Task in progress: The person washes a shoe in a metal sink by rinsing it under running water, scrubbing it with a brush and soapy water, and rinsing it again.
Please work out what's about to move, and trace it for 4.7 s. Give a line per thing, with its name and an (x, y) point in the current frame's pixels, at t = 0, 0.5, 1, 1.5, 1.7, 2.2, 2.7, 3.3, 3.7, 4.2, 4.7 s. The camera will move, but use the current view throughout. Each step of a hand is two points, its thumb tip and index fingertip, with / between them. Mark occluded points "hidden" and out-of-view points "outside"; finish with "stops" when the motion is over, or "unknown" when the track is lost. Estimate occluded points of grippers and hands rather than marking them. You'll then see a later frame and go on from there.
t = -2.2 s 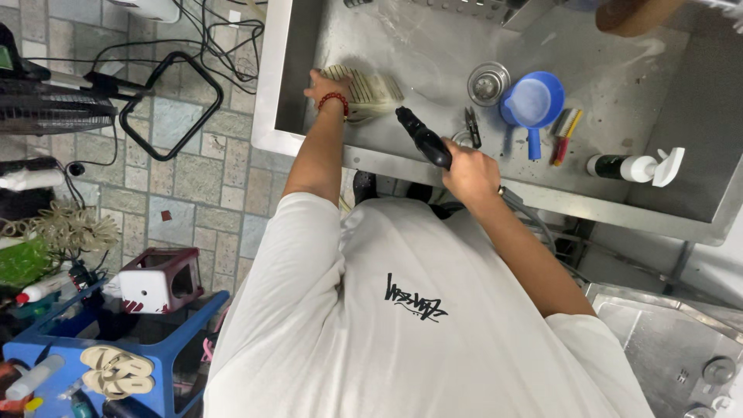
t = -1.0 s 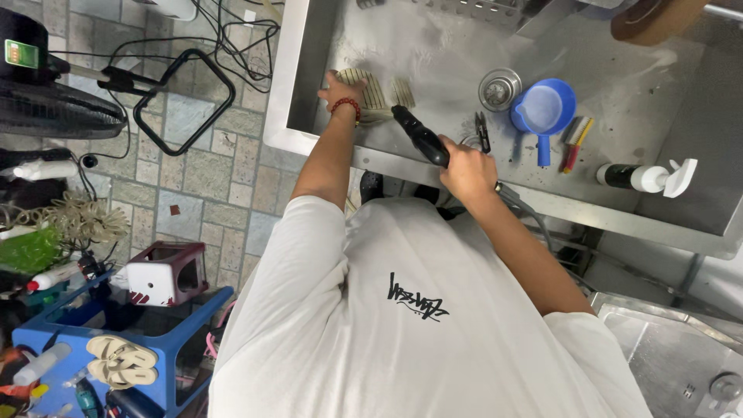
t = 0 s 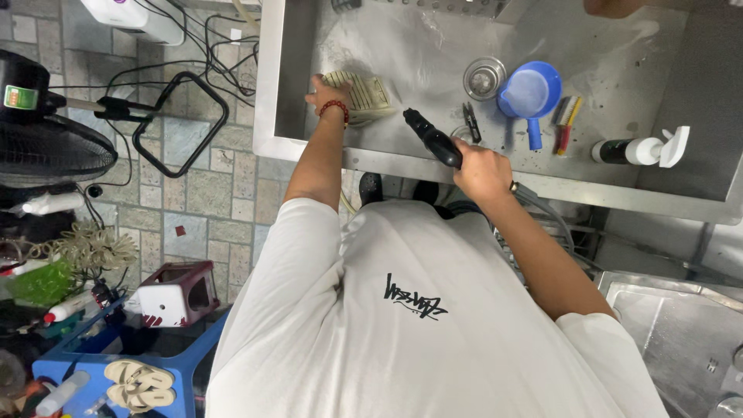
black spray gun with yellow trigger: (434, 138) (433, 137) (433, 134) (434, 133) (435, 132) (431, 133) (429, 135) (430, 134) (428, 128) stops
right hand: (463, 166)/(452, 140) (461, 168)/(451, 137) (461, 162)/(449, 133) (460, 160)/(452, 131) (462, 161)/(454, 132) (458, 161)/(447, 132) (460, 160)/(446, 132) (462, 161)/(447, 133) (457, 152)/(445, 125) (456, 144)/(444, 122) (457, 144)/(446, 118)

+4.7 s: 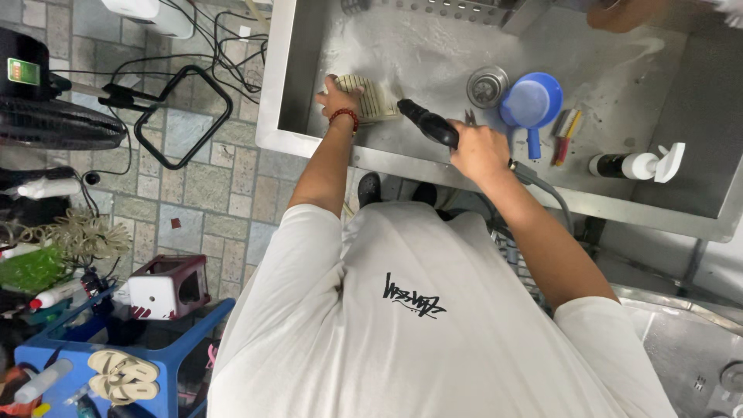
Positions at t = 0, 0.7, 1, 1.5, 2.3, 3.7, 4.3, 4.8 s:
cream clog shoe: (367, 99) (364, 97) (374, 91) (390, 85) (388, 59) (474, 158) (369, 132) (326, 74)
black spray gun with yellow trigger: (430, 124) (441, 133) (445, 147) (471, 148) (539, 194) hidden hidden hidden
left hand: (361, 90)/(336, 77) (348, 90)/(324, 83) (350, 71)/(343, 65) (372, 58)/(381, 49) (394, 77)/(397, 46) (464, 184)/(482, 161) (371, 173)/(375, 147) (314, 124)/(320, 97)
right hand: (457, 147)/(447, 121) (465, 163)/(460, 132) (468, 175)/(467, 147) (501, 179)/(494, 149) (543, 224)/(563, 211) outside (541, 228)/(542, 239) unknown

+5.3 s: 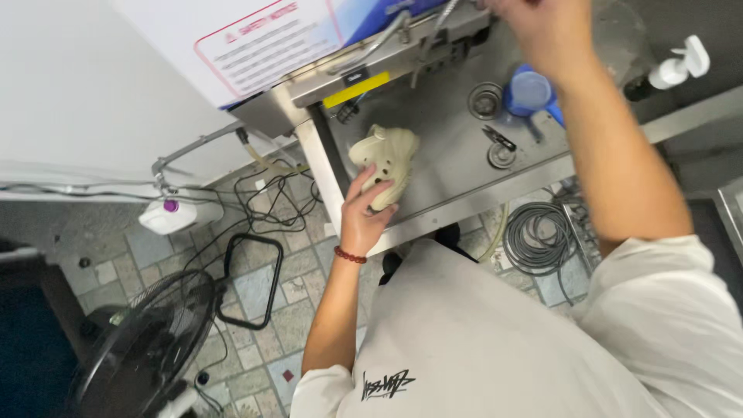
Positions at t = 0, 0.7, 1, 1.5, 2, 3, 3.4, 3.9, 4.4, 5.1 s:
cream clog shoe: (385, 163) (469, 143) (530, 169) outside outside outside outside outside outside outside
left hand: (395, 215)/(392, 190) (434, 167)/(429, 132) (497, 181)/(494, 144) outside outside outside outside outside outside outside

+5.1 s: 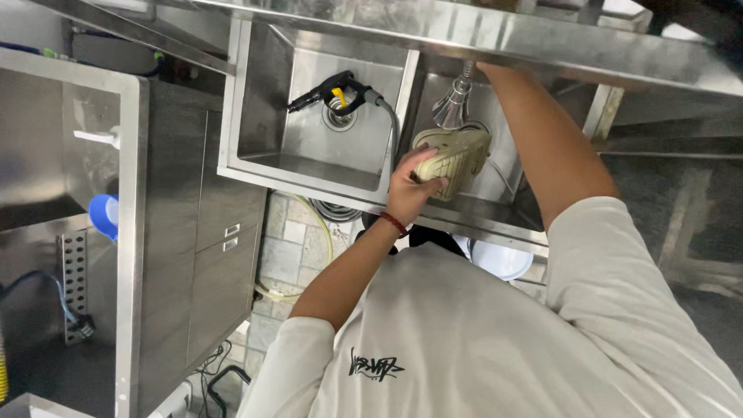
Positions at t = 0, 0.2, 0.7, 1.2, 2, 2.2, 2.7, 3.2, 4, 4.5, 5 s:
cream clog shoe: (450, 160) (451, 143) (466, 139) (462, 143) (478, 149) (460, 148) (458, 153) (503, 162) (477, 150) (466, 135) (456, 161)
chrome faucet with cone spray head: (453, 104) (453, 104) (453, 104) (465, 97) (498, 104) stops
left hand: (443, 180)/(436, 149) (444, 163)/(433, 134) (446, 134)/(443, 117) (468, 129)/(458, 85) (475, 151)/(467, 117) (457, 159)/(447, 124) (443, 191)/(430, 154) (452, 144)/(454, 135) (427, 112)/(436, 100) (432, 105)/(417, 95) (426, 125)/(454, 124)
right hand: (454, 19)/(460, 5) (436, 52)/(445, 38) (517, 130)/(489, 127) (515, 144)/(485, 137) (527, 148)/(500, 144) (512, 131)/(494, 126) (506, 120)/(493, 114) (564, 160)/(542, 153) (515, 171)/(523, 150) (507, 159)/(508, 135) (500, 132)/(495, 126)

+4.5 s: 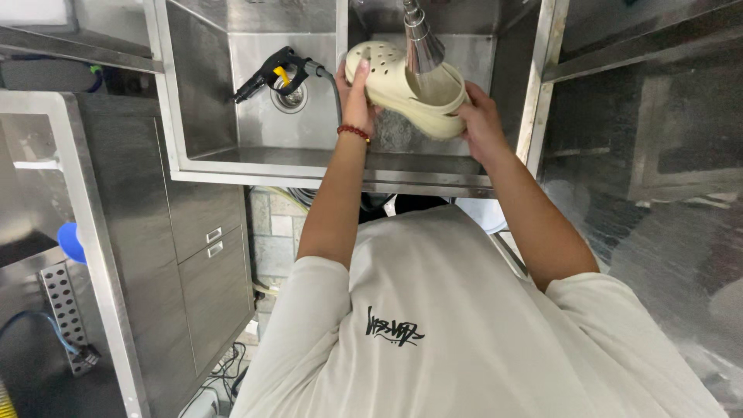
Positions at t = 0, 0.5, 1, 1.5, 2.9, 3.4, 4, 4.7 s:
cream clog shoe: (406, 88) (403, 119) (401, 103) (393, 96) (374, 97) (376, 100) (409, 115) (438, 87)
left hand: (363, 62)/(349, 56) (363, 86)/(394, 80) (365, 81)/(398, 75) (355, 73)/(386, 65) (343, 88)/(339, 90) (341, 87)/(343, 92) (385, 96)/(419, 99) (412, 78)/(421, 74)
right hand: (452, 105)/(450, 80) (441, 78)/(436, 74) (440, 84)/(447, 59) (436, 76)/(435, 66) (421, 81)/(417, 75) (423, 83)/(419, 75) (438, 66)/(439, 59) (450, 100)/(486, 61)

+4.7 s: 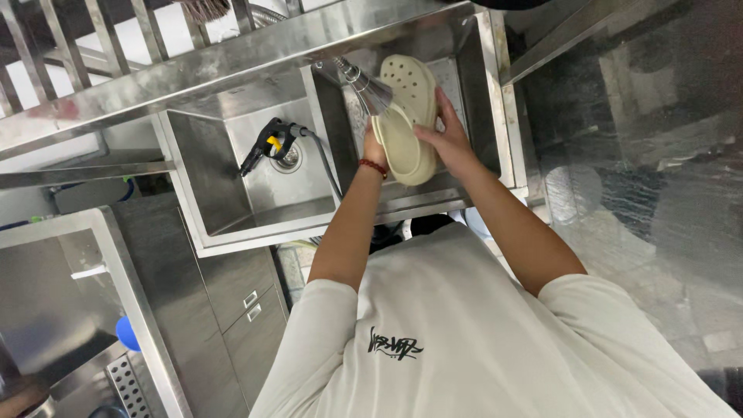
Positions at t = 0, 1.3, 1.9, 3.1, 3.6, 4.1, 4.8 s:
cream clog shoe: (406, 118) (414, 129) (375, 138) (434, 117) (437, 132) (428, 121) (419, 138)
left hand: (384, 116)/(392, 110) (368, 117)/(360, 94) (336, 137)/(326, 121) (376, 116)/(387, 109) (368, 117)/(374, 106) (364, 113)/(390, 112) (378, 119)/(394, 112)
right hand: (414, 128)/(438, 85) (456, 122)/(450, 114) (428, 100)/(409, 108) (479, 97)/(476, 79) (502, 110)/(477, 108) (469, 125)/(480, 96) (433, 154)/(442, 118)

